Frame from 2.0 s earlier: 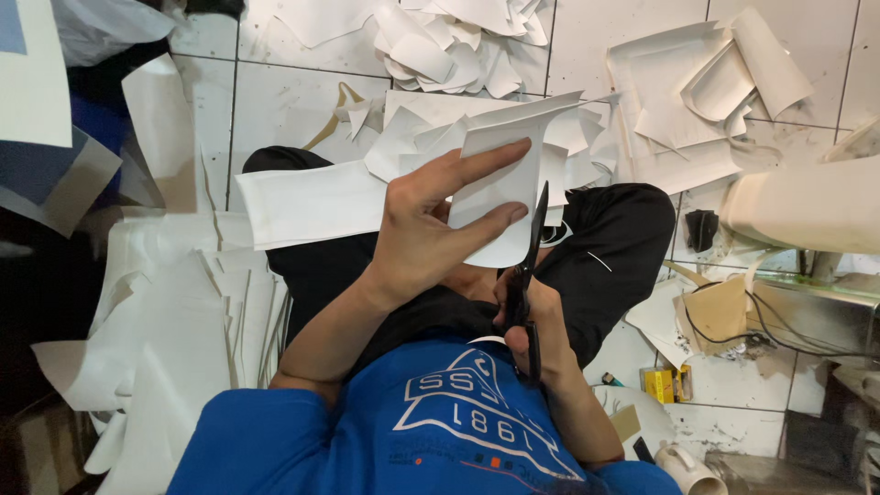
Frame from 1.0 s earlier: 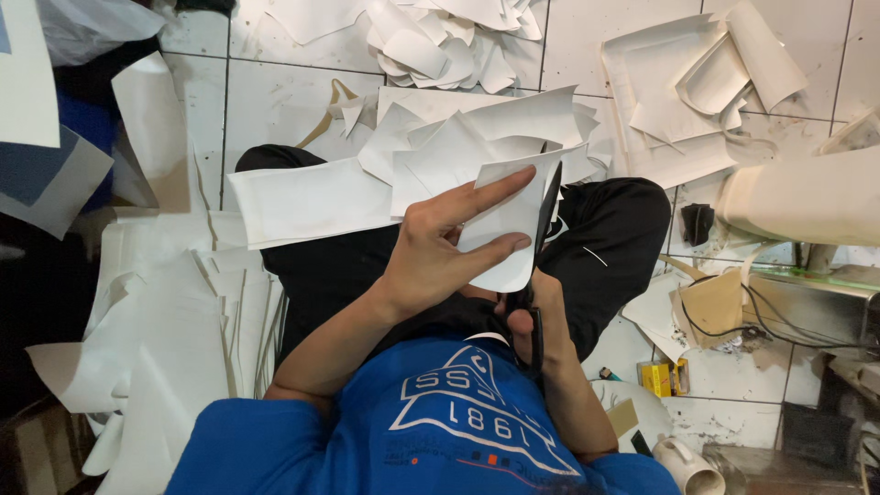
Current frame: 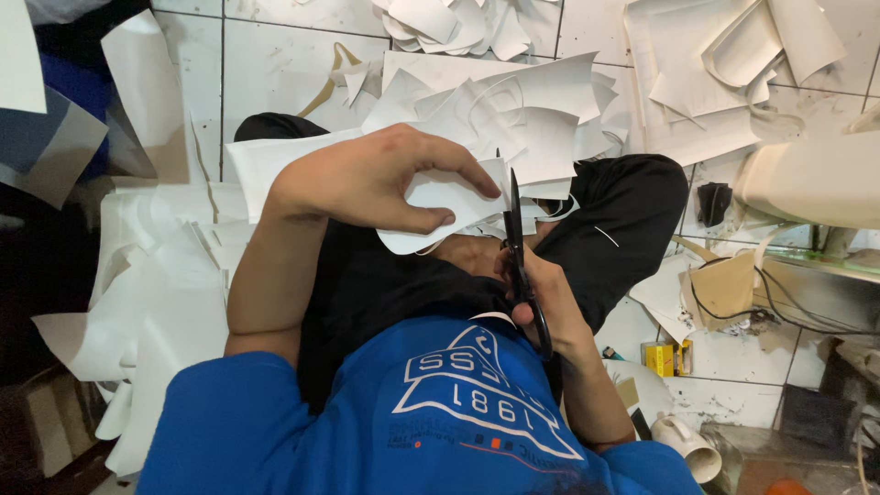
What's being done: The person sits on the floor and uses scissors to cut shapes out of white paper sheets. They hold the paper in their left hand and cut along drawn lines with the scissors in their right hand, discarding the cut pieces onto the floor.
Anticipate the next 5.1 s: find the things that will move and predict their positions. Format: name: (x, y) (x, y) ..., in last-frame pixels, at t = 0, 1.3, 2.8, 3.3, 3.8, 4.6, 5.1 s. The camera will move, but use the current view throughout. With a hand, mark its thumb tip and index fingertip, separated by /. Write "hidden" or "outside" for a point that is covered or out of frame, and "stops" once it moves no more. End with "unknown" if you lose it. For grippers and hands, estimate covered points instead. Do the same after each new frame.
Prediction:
black scissors: (518, 261) (583, 191) (577, 206) (586, 206) (574, 207) (570, 201) (590, 212)
small white paper piece: (443, 206) (485, 172) (418, 16) stops
bunch of white paper offcuts: (509, 117) (509, 117) (471, 118) (487, 134) (517, 106) (506, 82) (513, 126)
left hand: (449, 228)/(497, 203) (489, 175)/(450, 139) (389, 92)/(385, 72) (456, 117)/(463, 111) (482, 96)/(477, 72) (473, 61)/(469, 60) (467, 131)/(475, 116)
right hand: (522, 334)/(497, 281) (552, 207)/(546, 212) (546, 240)/(563, 240) (556, 240)/(571, 241) (546, 236)/(559, 242) (540, 233)/(557, 238) (560, 230)/(572, 237)

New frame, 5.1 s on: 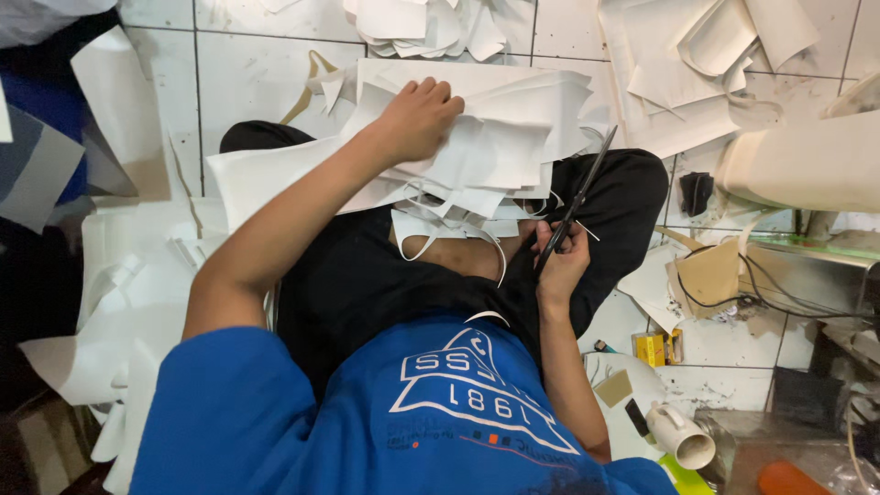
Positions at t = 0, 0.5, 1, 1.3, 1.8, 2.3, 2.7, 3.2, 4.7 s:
black scissors: (572, 210) (570, 200) (567, 200) (561, 199) (564, 203) (564, 205) (556, 202) (549, 203) (542, 197)
bunch of white paper offcuts: (488, 131) (492, 123) (460, 94) (491, 129) (477, 135) stops
left hand: (444, 136)/(452, 121) (474, 134)/(452, 116) (441, 102)/(439, 80) (473, 153)/(468, 107) (251, 190)/(243, 182) (220, 264)/(134, 271) (233, 290)/(188, 278) (193, 314)/(132, 325) (156, 429)/(149, 422)
right hand: (543, 230)/(555, 236) (538, 231)/(552, 234) (537, 230)/(550, 234) (532, 228)/(547, 233) (537, 228)/(553, 229) (539, 229)/(552, 232) (534, 224)/(548, 228) (531, 222)/(541, 225) (526, 219)/(537, 224)

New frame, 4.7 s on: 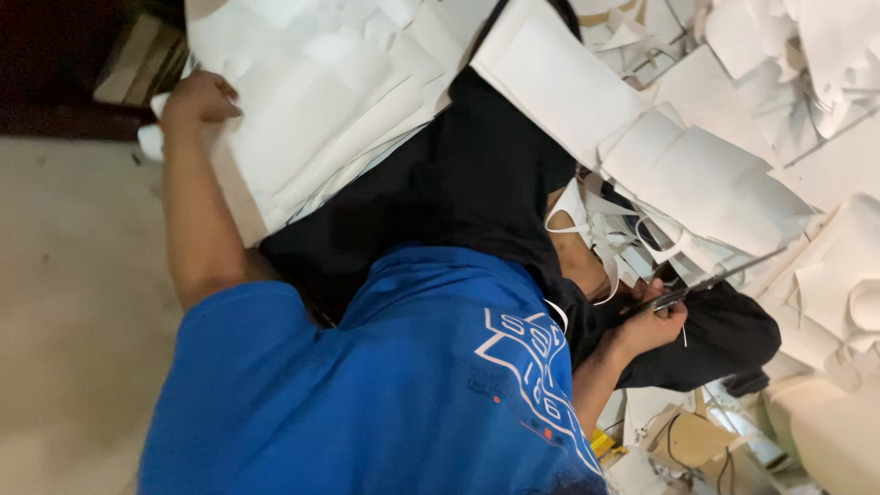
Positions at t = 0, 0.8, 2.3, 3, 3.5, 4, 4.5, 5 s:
black scissors: (694, 289) (732, 294) (661, 332) (711, 351) (719, 354) stops
white paper sheet with drawn outline: (282, 117) (720, 167) outside outside outside outside outside outside
left hand: (241, 124)/(239, 112) (696, 141)/(720, 124) (842, 257)/outside (850, 327)/outside (843, 337)/outside (852, 345)/outside (860, 351)/outside (849, 345)/outside
right hand: (662, 289)/(662, 301) (691, 291)/(694, 304) (624, 349)/(636, 334) (683, 403)/(651, 342) (696, 415)/(655, 340) (700, 414)/(658, 345) (696, 407)/(654, 353) (688, 398)/(655, 361)

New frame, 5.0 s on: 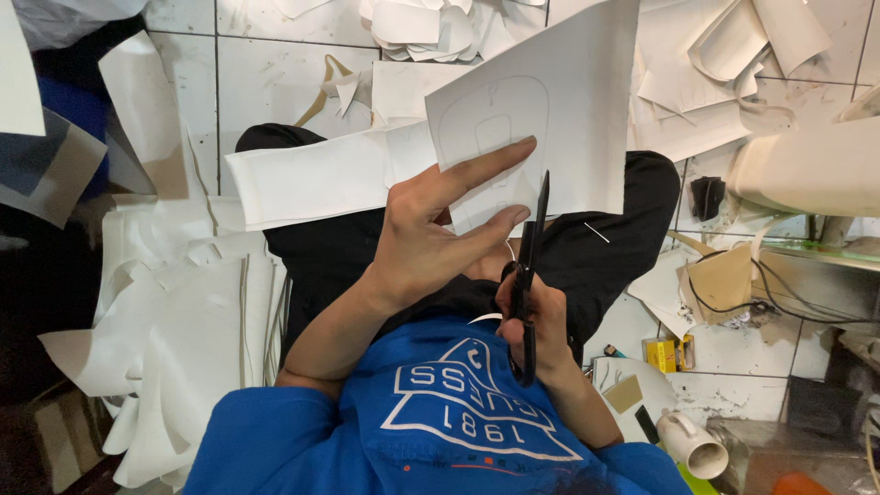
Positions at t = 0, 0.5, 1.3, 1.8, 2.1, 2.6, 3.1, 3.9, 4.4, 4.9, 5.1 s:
black scissors: (527, 271) (524, 275) (532, 273) (528, 272) (533, 273) (535, 268) (538, 264) (533, 256) (529, 253) (528, 257) (527, 263)
white paper sheet with drawn outline: (527, 127) (532, 143) (538, 164) (529, 177) (529, 199) (526, 195) (525, 219) (505, 206) (499, 217) (478, 219) (467, 220)
left hand: (524, 216)/(524, 159) (526, 199)/(516, 131) (534, 215)/(529, 156) (534, 202)/(524, 133) (534, 220)/(530, 160) (534, 220)/(525, 141) (529, 238)/(537, 154) (499, 185)/(497, 169) (504, 199)/(504, 178) (497, 193)/(488, 206) (497, 196)/(481, 213)
right hand: (513, 341)/(505, 315) (516, 340)/(501, 312) (520, 337)/(505, 310) (517, 337)/(505, 313) (522, 332)/(496, 298) (525, 334)/(512, 318) (540, 335)/(497, 310) (558, 332)/(499, 308) (537, 334)/(494, 289) (540, 339)/(509, 314) (539, 344)/(512, 324)

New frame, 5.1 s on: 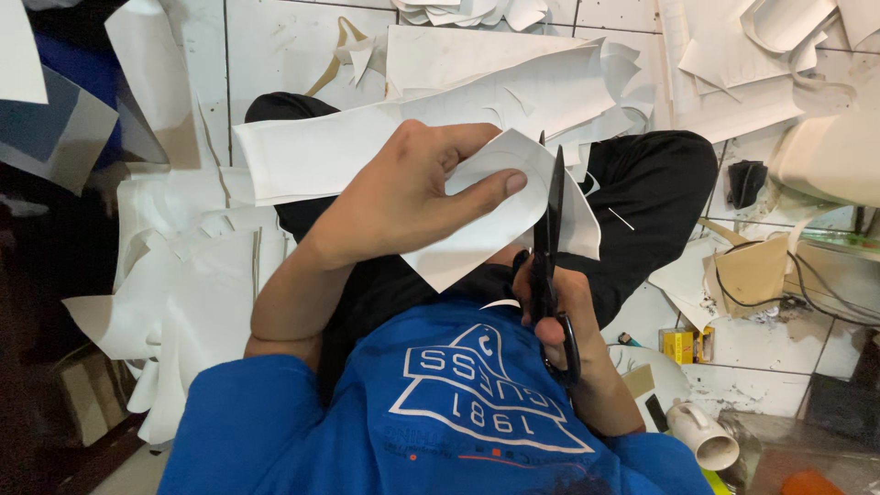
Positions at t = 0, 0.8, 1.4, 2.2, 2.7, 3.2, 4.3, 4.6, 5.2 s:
black scissors: (547, 254) (545, 270) (551, 267) (536, 238) (538, 237) (543, 235) (545, 237) (545, 243) (541, 247)
white paper sheet with drawn outline: (484, 209) (460, 207) (478, 171) (478, 167) (475, 166) (482, 171) (480, 138) (485, 126) (490, 130)
left hand: (519, 184)/(500, 202) (511, 193)/(474, 202) (460, 71)/(445, 109) (542, 183)/(511, 133) (532, 195)/(508, 138) (530, 211)/(521, 152) (536, 183)/(524, 119) (541, 182)/(532, 104) (543, 198)/(540, 100)
right hand: (556, 344)/(527, 316) (552, 350)/(543, 327) (560, 349)/(535, 330) (522, 319)/(495, 287) (526, 329)/(503, 294) (535, 333)/(503, 281) (546, 329)/(518, 295) (542, 335)/(520, 304) (538, 343)/(517, 303)

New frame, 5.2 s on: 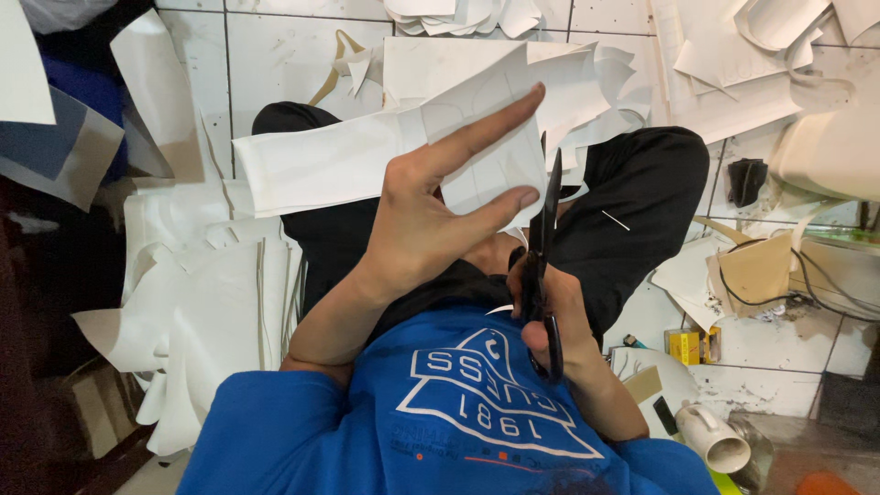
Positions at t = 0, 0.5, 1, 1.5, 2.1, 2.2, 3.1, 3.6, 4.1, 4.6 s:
black scissors: (540, 252) (543, 264) (543, 271) (544, 268) (544, 263) (543, 260) (548, 253) (581, 229) (713, 160) (574, 210)
white paper sheet with drawn outline: (484, 140) (490, 151) (506, 175) (508, 169) (510, 196) (509, 196) (516, 208) (507, 215) (538, 154) (454, 88)
left hand: (537, 205)/(531, 110) (530, 217)/(538, 114) (535, 223)/(537, 119) (531, 214)/(535, 108) (537, 240)/(544, 125) (537, 239)/(539, 128) (542, 248)/(550, 135) (526, 216)/(514, 95) (489, 200)/(454, 138) (493, 136)/(468, 84)
right hand: (538, 348)/(518, 308) (544, 354)/(527, 322) (545, 360)/(512, 306) (540, 347)/(530, 320) (543, 343)/(516, 301) (542, 336)/(511, 294) (539, 322)/(526, 305) (567, 309)/(535, 276) (589, 187)/(615, 175) (543, 253)/(559, 217)

